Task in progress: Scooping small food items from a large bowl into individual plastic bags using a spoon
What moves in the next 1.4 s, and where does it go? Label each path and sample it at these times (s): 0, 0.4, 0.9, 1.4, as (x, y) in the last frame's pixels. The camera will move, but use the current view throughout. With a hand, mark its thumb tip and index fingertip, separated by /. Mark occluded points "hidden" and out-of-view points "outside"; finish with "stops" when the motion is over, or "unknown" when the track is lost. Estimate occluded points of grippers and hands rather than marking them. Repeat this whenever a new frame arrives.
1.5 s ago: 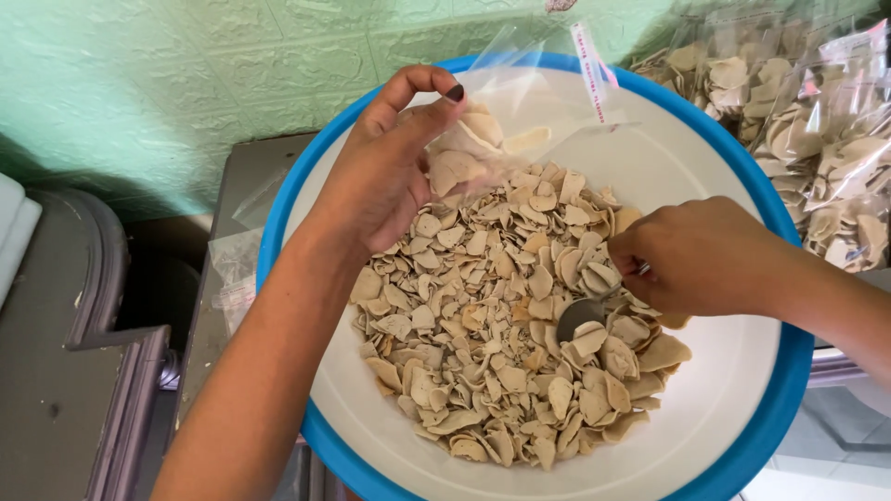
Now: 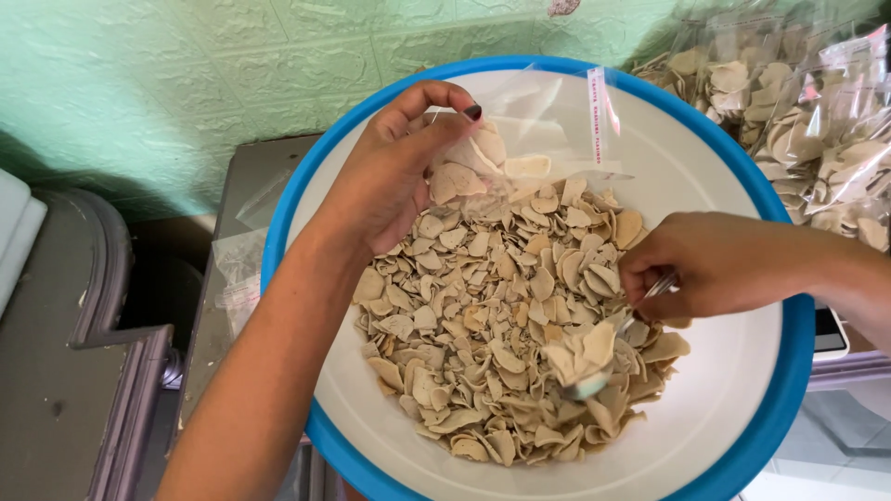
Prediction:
metal spoon: (626, 326) (691, 230) (690, 134) (545, 138)
clear plastic bag with chips: (512, 145) (511, 157) (517, 167) (530, 178)
spoonful of beige chips: (581, 354) (632, 246) (640, 139) (548, 184)
left hand: (472, 117)/(463, 111) (474, 128)/(470, 119) (489, 140)/(483, 129) (496, 142)/(488, 118)
right hand: (641, 309)/(655, 314) (724, 222)/(712, 223) (742, 115)/(756, 109) (607, 113)/(612, 119)

